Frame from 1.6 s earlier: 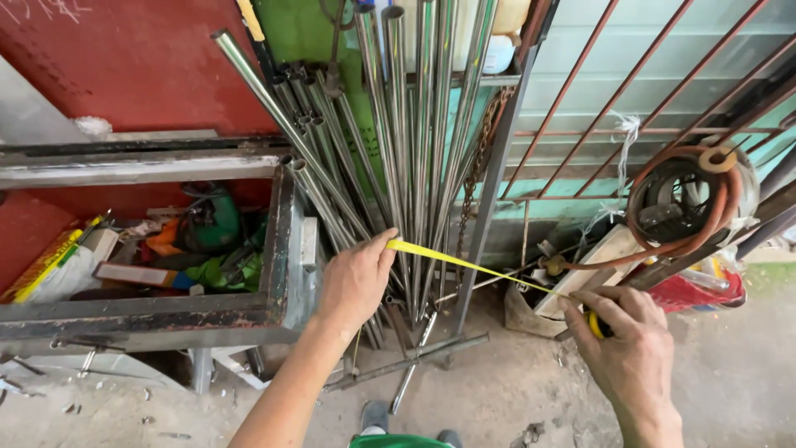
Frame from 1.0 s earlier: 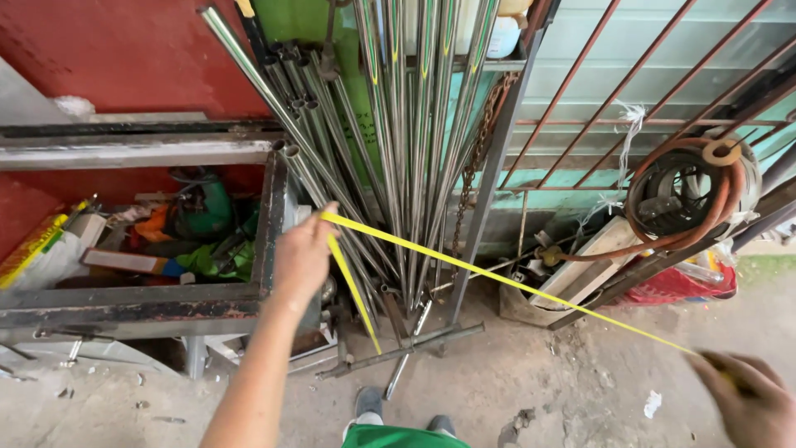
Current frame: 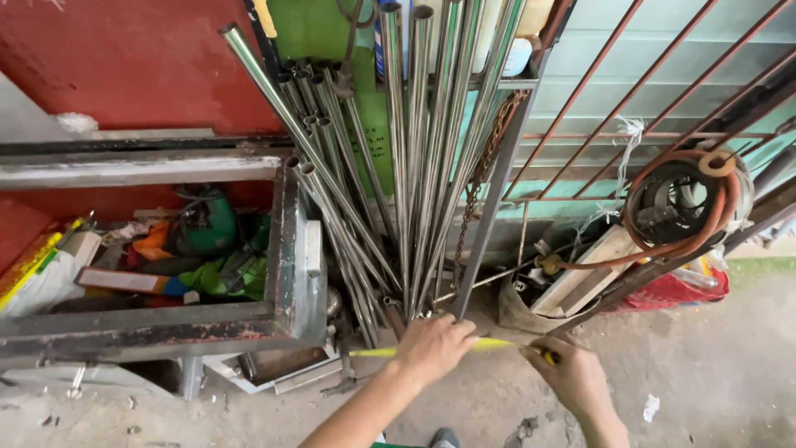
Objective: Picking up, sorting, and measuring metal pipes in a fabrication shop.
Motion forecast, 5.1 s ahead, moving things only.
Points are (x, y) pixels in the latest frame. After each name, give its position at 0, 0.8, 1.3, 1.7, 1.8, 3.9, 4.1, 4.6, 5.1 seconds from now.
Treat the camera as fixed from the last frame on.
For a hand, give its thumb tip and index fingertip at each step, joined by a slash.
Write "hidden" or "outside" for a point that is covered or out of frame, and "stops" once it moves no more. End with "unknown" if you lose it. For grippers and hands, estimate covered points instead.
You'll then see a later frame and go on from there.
yellow tape measure: (547, 357) (569, 341) (569, 346) (569, 341) (574, 338) (507, 265) (500, 241) (660, 291) (647, 293)
left hand: (471, 336)/(466, 328) (458, 226)/(431, 214) (408, 148)/(384, 151) (411, 155)/(385, 149) (410, 156)/(380, 145) (326, 253)/(327, 244) (327, 242)/(326, 246) (331, 238)/(331, 236) (331, 229)/(327, 238)
right hand: (531, 354)/(539, 344) (553, 340)/(556, 334) (553, 345)/(556, 338) (554, 341)/(556, 335) (558, 339)/(560, 331) unknown

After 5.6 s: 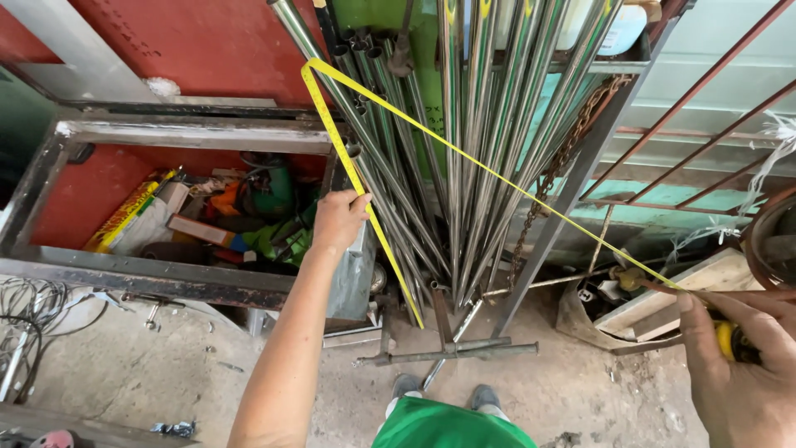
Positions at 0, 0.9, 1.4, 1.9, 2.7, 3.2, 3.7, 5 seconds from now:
yellow tape measure: (734, 342) (722, 330) (717, 329) (716, 328) (719, 327) (717, 327) (716, 323) (714, 335)
left hand: (370, 197)/(363, 208) (367, 196)/(357, 203) (366, 194)/(359, 204) (365, 194)/(359, 201) (365, 193)/(359, 200) (353, 173)/(349, 177) (349, 165)/(346, 158) (359, 170)/(349, 165)
right hand: (695, 317)/(706, 312) (693, 308)/(705, 298) (688, 303)/(701, 298) (689, 304)/(703, 297) (689, 305)/(700, 301) (688, 304)/(701, 299) (689, 303)/(700, 294) (685, 321)/(697, 311)

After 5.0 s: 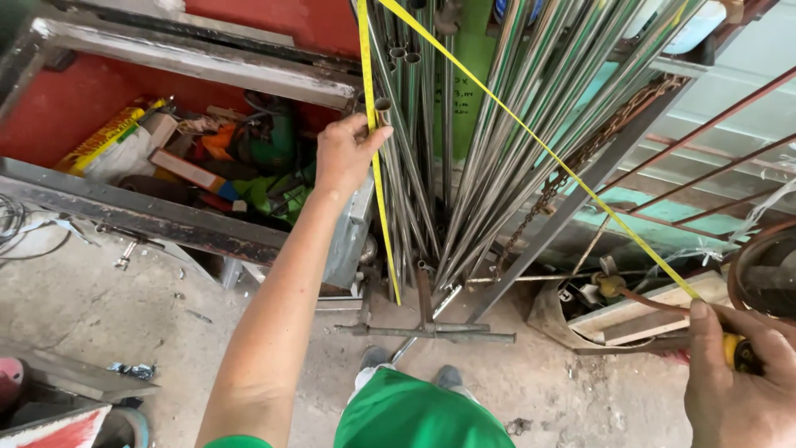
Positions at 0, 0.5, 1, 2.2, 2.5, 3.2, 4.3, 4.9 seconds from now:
yellow tape measure: (739, 352) (737, 353) (745, 353) (738, 356) (734, 356) (744, 364) (735, 364) (720, 351)
short steel pipe: (394, 189) (394, 187) (396, 188) (396, 188) (396, 188) (409, 206) (403, 218) (402, 214)
left hand: (389, 130)/(378, 123) (388, 129)/(380, 120) (380, 129)/(373, 131) (379, 124)/(378, 121) (383, 123)/(380, 109) (409, 139)/(401, 123) (407, 165)/(398, 153) (406, 164)/(398, 157)

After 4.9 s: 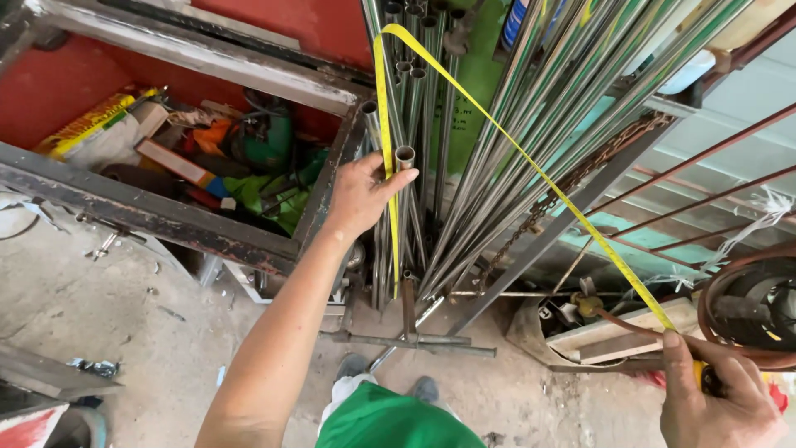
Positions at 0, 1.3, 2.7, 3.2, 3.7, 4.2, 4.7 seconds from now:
right hand: (674, 351)/(688, 351) (665, 343)/(675, 348) (667, 340)/(678, 348) (668, 338)/(674, 346) (667, 339)/(673, 346) (665, 346)/(675, 349) (660, 345)/(670, 348)

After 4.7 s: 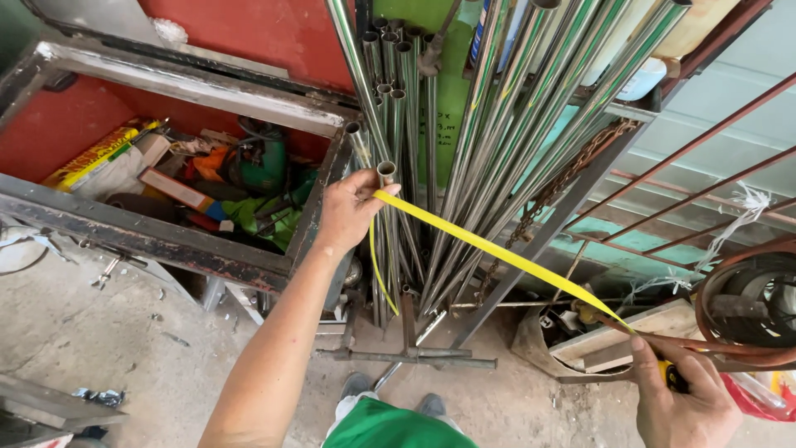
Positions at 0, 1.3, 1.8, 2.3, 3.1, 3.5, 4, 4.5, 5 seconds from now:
yellow tape measure: (672, 375) (616, 433) outside (629, 402) (528, 268) (523, 241) (518, 250) (514, 259) (539, 280)
short steel pipe: (389, 238) (395, 238) (394, 241) (394, 245) (384, 245) (388, 248) (385, 275) (388, 290) (391, 284)
bunch of long steel pipes: (550, 149) (550, 149) (550, 149) (550, 149) (550, 149) (550, 149) (517, 201) (566, 225) (613, 232)
left hand: (395, 190)/(390, 179) (400, 196)/(392, 191) (401, 200)/(392, 195) (400, 207)/(389, 209) (404, 208)/(389, 208) (407, 223)/(391, 219) (401, 261)/(386, 255) (396, 268)/(381, 265) (403, 268)/(387, 264)
right hand: (638, 343)/(649, 346) (601, 433)/(606, 427) outside unknown

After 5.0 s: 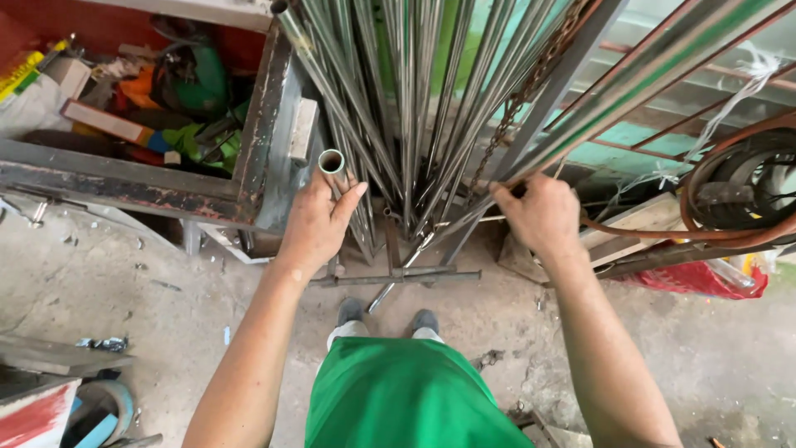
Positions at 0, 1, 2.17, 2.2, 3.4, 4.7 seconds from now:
yellow tape measure: (516, 190) (528, 190) (538, 179) stops
short steel pipe: (350, 208) (343, 181) (347, 173) (345, 175) (316, 185) (326, 191)
bunch of long steel pipes: (597, 112) (608, 113) (626, 96) (629, 94) (606, 140) (605, 124)
left hand: (361, 188)/(344, 186) (353, 136)/(330, 120) (355, 142)/(339, 142) (353, 143)/(336, 142) (327, 163)/(313, 160) (339, 176)/(326, 173)
right hand: (491, 190)/(508, 187) (508, 188)/(521, 187) (519, 176)/(537, 178) (519, 176)/(538, 180) (521, 182)/(536, 180) (519, 175)/(536, 177)

